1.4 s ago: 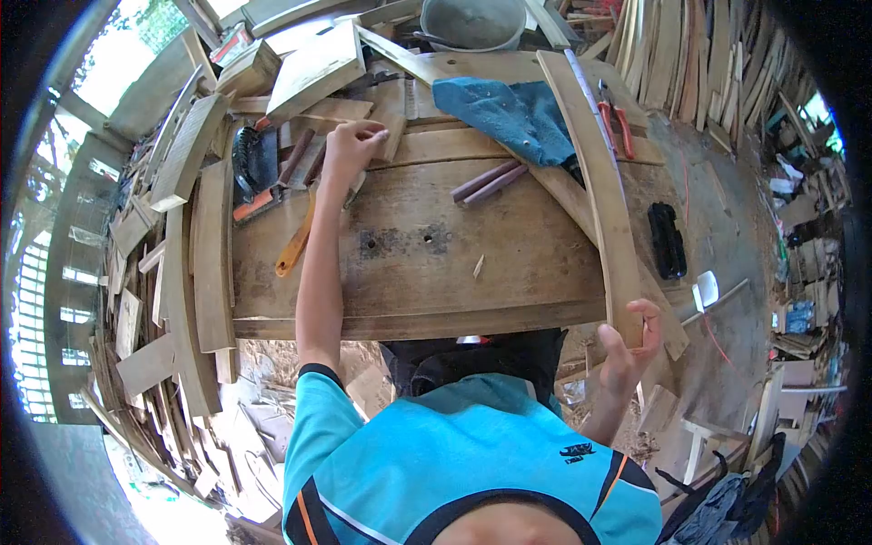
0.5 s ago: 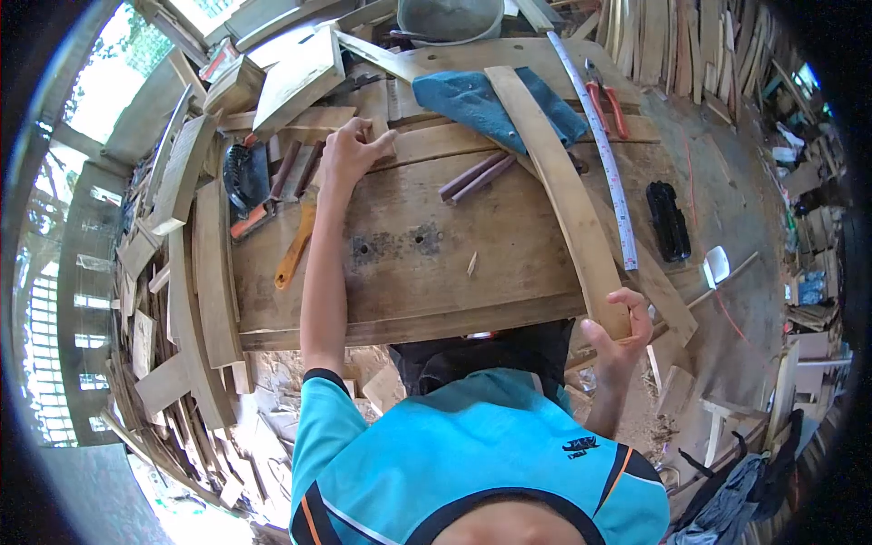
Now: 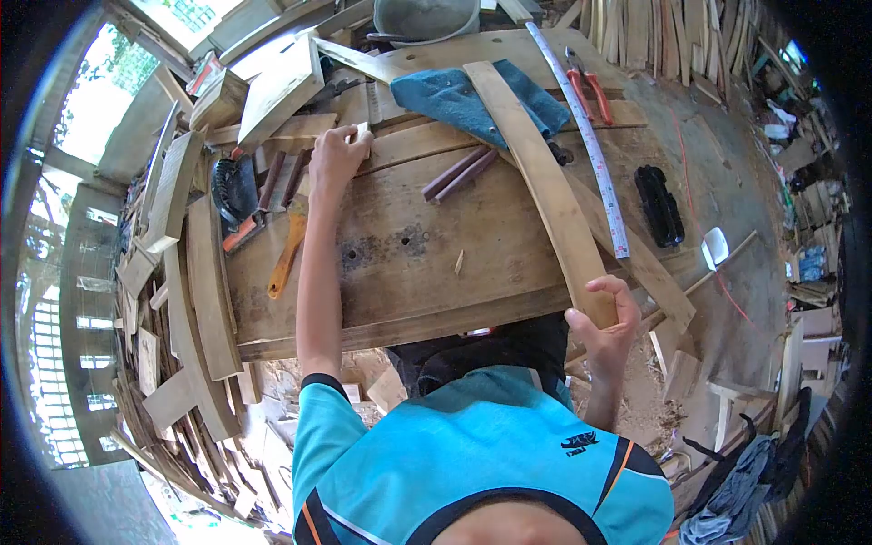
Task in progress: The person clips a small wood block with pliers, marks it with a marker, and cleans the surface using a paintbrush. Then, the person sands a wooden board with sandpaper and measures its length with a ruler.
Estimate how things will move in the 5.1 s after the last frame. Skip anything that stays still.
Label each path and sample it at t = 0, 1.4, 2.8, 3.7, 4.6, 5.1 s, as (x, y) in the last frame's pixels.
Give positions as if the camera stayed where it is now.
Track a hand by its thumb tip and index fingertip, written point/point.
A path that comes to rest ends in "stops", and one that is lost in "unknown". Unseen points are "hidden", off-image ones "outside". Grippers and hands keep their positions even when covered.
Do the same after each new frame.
long wooden board: (549, 184) (585, 180) (505, 156) stops
small wood block: (362, 139) (351, 127) (362, 149) (360, 153) (344, 129) (310, 135)
red-handled pliers: (583, 83) (583, 83) (583, 83) (580, 83) outside (338, 256)
left hand: (368, 135)/(355, 131) (347, 118)/(341, 116) (368, 159)/(368, 133) (362, 158)/(356, 133) (358, 144)/(354, 134) (283, 128)/(305, 108)
right hand: (572, 312)/(590, 290) (574, 355)/(572, 278) (546, 155)/(553, 145) (560, 75)/(571, 92) outside (365, 266)/(342, 245)

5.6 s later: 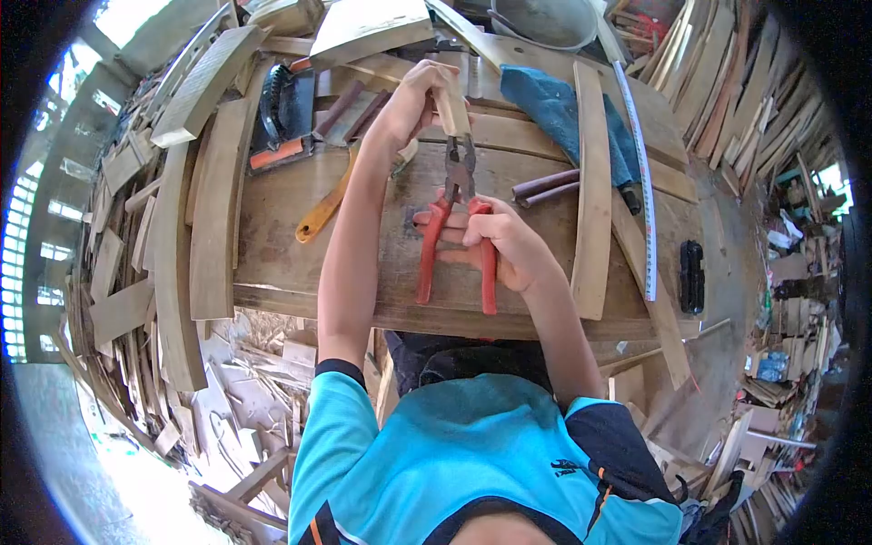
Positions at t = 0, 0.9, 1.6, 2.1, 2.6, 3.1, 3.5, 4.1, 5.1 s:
small wood block: (451, 105) (453, 127) (428, 113) (417, 89) (441, 96) (474, 132) (472, 151) (473, 153) (489, 190)
red-handled pliers: (458, 218) (457, 229) (532, 312) (690, 166) (659, 147) (666, 154) stops
black and silver marker: (629, 195) (629, 195) (629, 195) (629, 195) (629, 195) (630, 185) (646, 180) (603, 260) (636, 255)
black marker cap: hidden hidden hidden hidden hidden hidden hidden (559, 235) (596, 230)
left hand: (442, 72)/(458, 71) (478, 99)/(481, 86) (447, 75)/(432, 85) (428, 90)/(417, 76) (449, 111)/(438, 84) (468, 151)/(466, 122) (472, 142)/(466, 138) (462, 162)/(451, 140) (492, 242)/(483, 190)
right hand: (464, 233)/(447, 211) (431, 228)/(417, 212) (514, 290)/(475, 265) (680, 145)/(680, 155) (647, 147)/(661, 137) (629, 194)/(626, 186) (658, 181)/(666, 171) (578, 251)/(588, 237) (674, 240)/(650, 233)

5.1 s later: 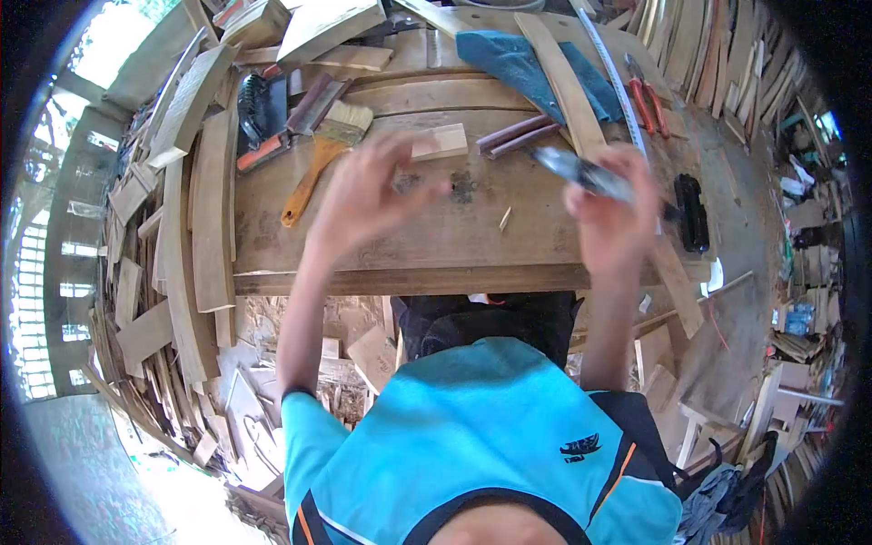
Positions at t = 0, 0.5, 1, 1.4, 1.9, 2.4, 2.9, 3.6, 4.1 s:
small wood block: (437, 143) (412, 134) (423, 134) stops
black and silver marker: (599, 180) (507, 93) (505, 112) (504, 111) (503, 115) (500, 126) (496, 135) (493, 149) (493, 160)
black marker cap: (546, 158) (387, 104) stops
left hand: (448, 191)/(435, 144) (419, 110)/(415, 113) (415, 112)/(414, 114) (419, 115)/(421, 114) (422, 115)/(422, 113) (424, 119)/(424, 111) (426, 121)/(423, 108) (423, 122)/(416, 111) (421, 123)/(413, 115)
right hand: (636, 155)/(609, 152) (500, 79)/(499, 75) (469, 108)/(470, 92) (462, 105)/(465, 93) (455, 110)/(462, 96) (449, 116)/(461, 101) (448, 123)/(460, 104) (450, 137)/(461, 120) (452, 148)/(460, 129)

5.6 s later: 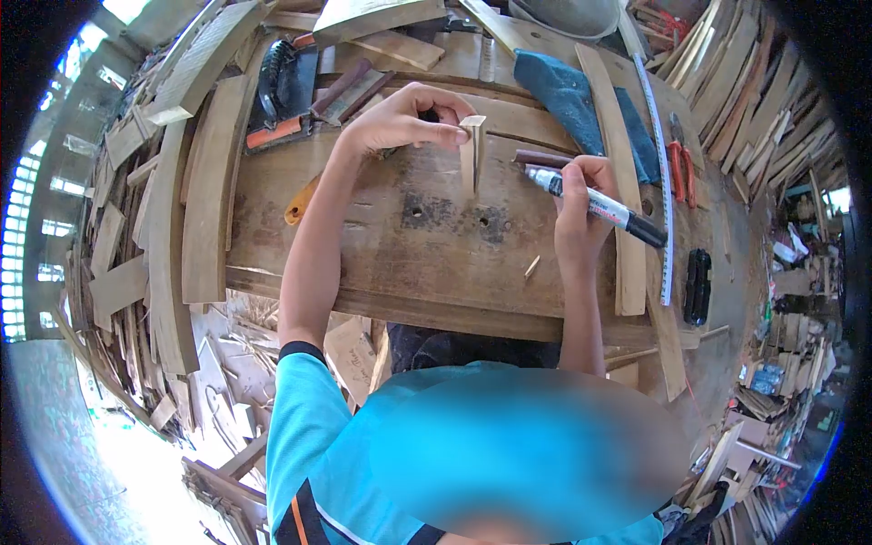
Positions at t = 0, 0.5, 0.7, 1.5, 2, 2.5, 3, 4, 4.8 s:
small wood block: (471, 155) (460, 167) (461, 130) stops
black and silver marker: (594, 203) (557, 195) (556, 197) (534, 196) (527, 198) (521, 199) (519, 203) (513, 210) (508, 206)
left hand: (464, 140)/(472, 129) (455, 153)/(477, 130) (445, 133)/(477, 118) (442, 125)/(476, 116) (442, 125)/(475, 117) (437, 127)/(472, 116) (443, 123)/(476, 117) (444, 123)/(477, 116) (439, 120)/(472, 109)
right hand: (569, 165)/(566, 174) (538, 184)/(539, 154) (539, 189)/(539, 161) (518, 185)/(516, 153) (517, 192)/(510, 156) (509, 197)/(503, 160) (506, 199)/(501, 161) (497, 207)/(493, 170) (494, 208)/(489, 173)

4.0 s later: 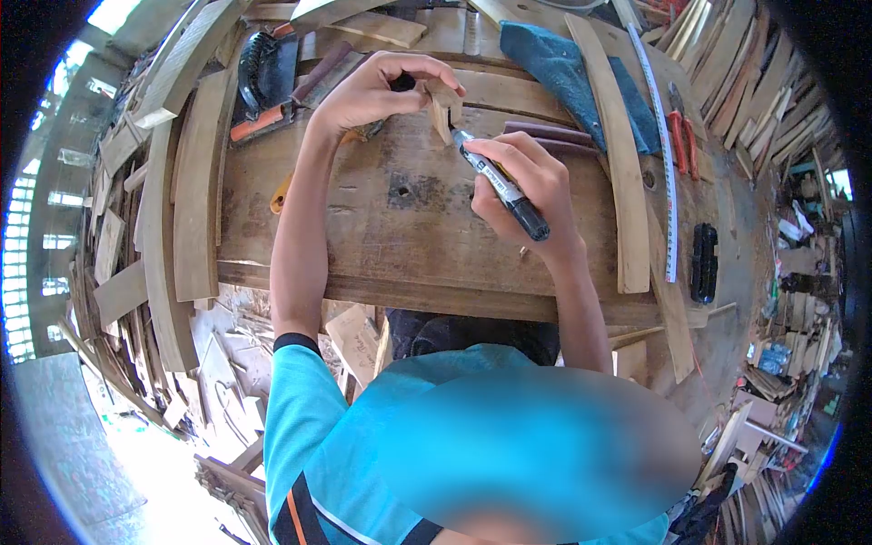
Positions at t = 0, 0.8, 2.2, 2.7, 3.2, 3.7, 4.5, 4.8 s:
small wood block: (444, 109) (442, 107) (437, 105) (441, 107) (445, 110) (468, 135) (453, 122) (451, 121)
black and silver marker: (500, 184) (495, 180) (490, 182) (531, 169) (515, 173) (570, 153) (555, 164) (554, 166)
black marker cap: (402, 83) (397, 80) (391, 75) (400, 81) (404, 84) (433, 108) hidden hidden
left hand: (424, 98)/(458, 89) (419, 96)/(453, 81) (414, 89)/(446, 74) (426, 97)/(455, 83) (430, 105)/(460, 86) (464, 151)/(476, 127) (459, 147)/(484, 125) (455, 143)/(481, 120)
right hand: (484, 182)/(476, 142) (480, 183)/(473, 146) (474, 186)/(466, 150) (517, 162)/(509, 130) (502, 168)/(495, 131) (552, 154)/(546, 117) (533, 169)/(516, 139) (533, 169)/(514, 144)

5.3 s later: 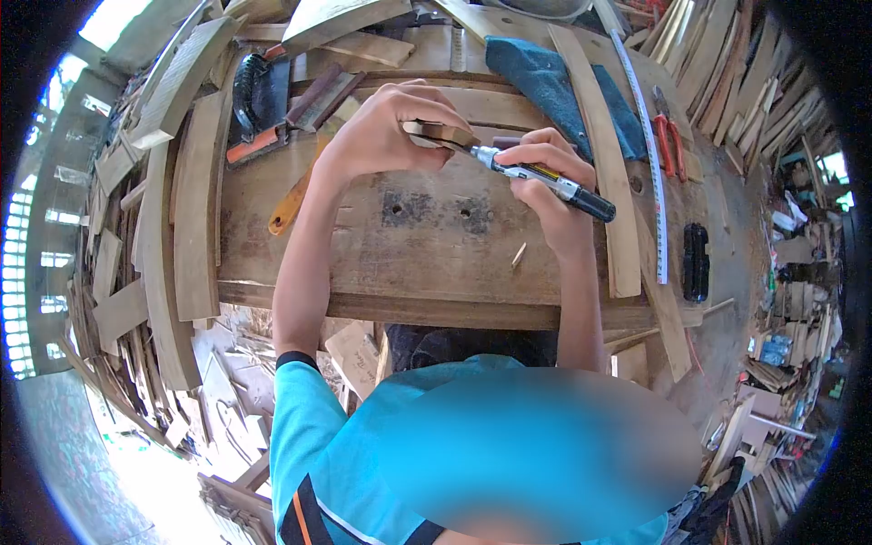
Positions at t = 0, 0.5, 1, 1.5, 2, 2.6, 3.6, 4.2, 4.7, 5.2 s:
small wood block: (440, 136) (441, 135) (436, 121) (450, 142) (448, 140) (449, 148) (448, 159) (461, 164) (475, 158) (490, 153)
black and silver marker: (544, 180) (541, 180) (547, 177) (541, 177) (553, 183) (543, 169) (553, 173) (543, 161) (517, 193) (538, 212)
black marker cap: hidden hidden (388, 95) (411, 113) (408, 108) hidden hidden (455, 121) (478, 161) (487, 193)
left hand: (439, 153)/(465, 131) (436, 152)/(464, 130) (413, 127)/(428, 97) (428, 143)/(451, 119) (427, 141)/(444, 114) (442, 115)/(439, 112) (440, 125)/(434, 129) (450, 125)/(466, 109) (479, 134)/(486, 148) (453, 158)/(466, 165)
right hand: (521, 185)/(502, 158) (516, 185)/(500, 160) (521, 176)/(509, 151) (516, 175)/(507, 145) (528, 176)/(519, 152) (540, 156)/(528, 140) (547, 149)/(538, 150) (547, 145)/(533, 138) (493, 184)/(490, 177) (539, 195)/(513, 209)

